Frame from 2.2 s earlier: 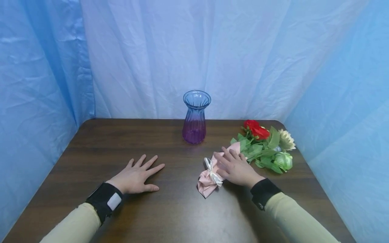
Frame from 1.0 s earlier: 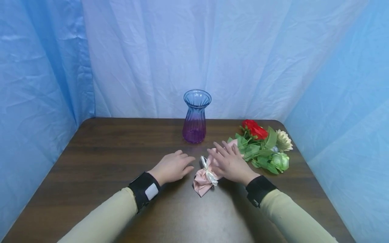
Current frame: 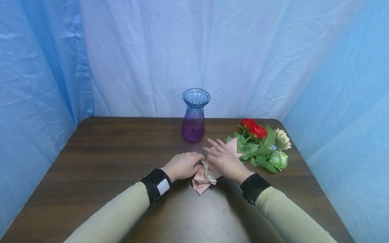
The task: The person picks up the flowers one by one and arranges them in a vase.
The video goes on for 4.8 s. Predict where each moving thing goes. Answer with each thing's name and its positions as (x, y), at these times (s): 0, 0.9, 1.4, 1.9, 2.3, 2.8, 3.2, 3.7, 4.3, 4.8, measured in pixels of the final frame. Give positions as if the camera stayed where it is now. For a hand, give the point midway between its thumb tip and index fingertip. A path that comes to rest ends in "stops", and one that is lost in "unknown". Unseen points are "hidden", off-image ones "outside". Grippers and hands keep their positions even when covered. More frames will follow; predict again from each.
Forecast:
right hand: (206, 162) (209, 162) (210, 162) (212, 163) (212, 165) (214, 170) (214, 171) (214, 169) (211, 165) (208, 174)

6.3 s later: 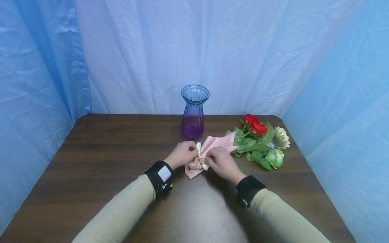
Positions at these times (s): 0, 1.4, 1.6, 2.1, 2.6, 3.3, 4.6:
white satin ribbon: (201, 157) (197, 156) (197, 156) (195, 155) (193, 155) (193, 154) (198, 157)
left hand: (196, 152) (184, 145) (184, 144) (179, 141) (171, 138) (162, 136) (174, 135)
right hand: (205, 158) (204, 164) (203, 165) (203, 167) (203, 169) (208, 169) (217, 159)

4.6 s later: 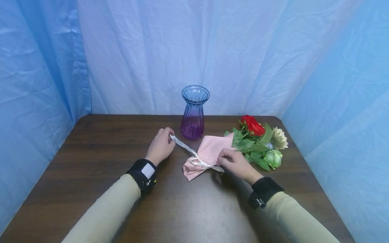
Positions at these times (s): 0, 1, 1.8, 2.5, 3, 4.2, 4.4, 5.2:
left hand: (173, 137) (195, 157) (195, 158) (194, 157) (192, 156) (184, 156) stops
right hand: (216, 161) (205, 160) (203, 163) (203, 163) (206, 164) (210, 165) (211, 164) (207, 164)

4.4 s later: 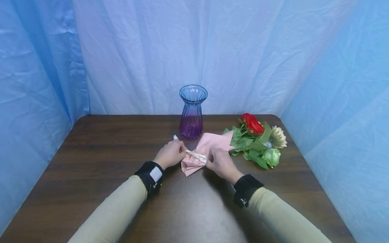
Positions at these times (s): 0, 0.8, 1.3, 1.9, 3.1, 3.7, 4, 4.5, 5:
white satin ribbon: (197, 157) (197, 156) (197, 155) (198, 154) (201, 155) (200, 154) (202, 153) (203, 155) (198, 148)
left hand: (182, 153) (181, 154) (180, 154) (180, 154) (178, 155) (182, 152) (180, 154) (177, 151) (170, 149)
right hand: (208, 161) (205, 160) (205, 158) (209, 154) (213, 157) (207, 156) (212, 153) (217, 148) (223, 147)

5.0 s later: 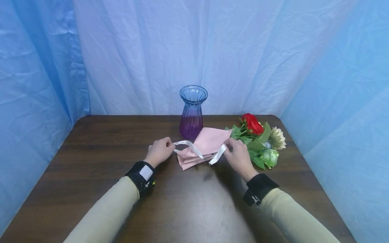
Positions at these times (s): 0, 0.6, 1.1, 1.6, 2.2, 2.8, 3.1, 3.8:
pink wrapping paper: (204, 146) (204, 146) (204, 146) (204, 146) (201, 152) (196, 150) (192, 149) (197, 151)
white satin ribbon: (194, 148) (172, 146) (169, 148) (169, 148) (170, 152) stops
left hand: (171, 147) (164, 147) (161, 149) (162, 147) (177, 150) (170, 147) (169, 143) (160, 132)
right hand: (221, 147) (225, 151) (224, 156) (215, 158) (221, 147) (214, 145) (208, 144) (184, 159)

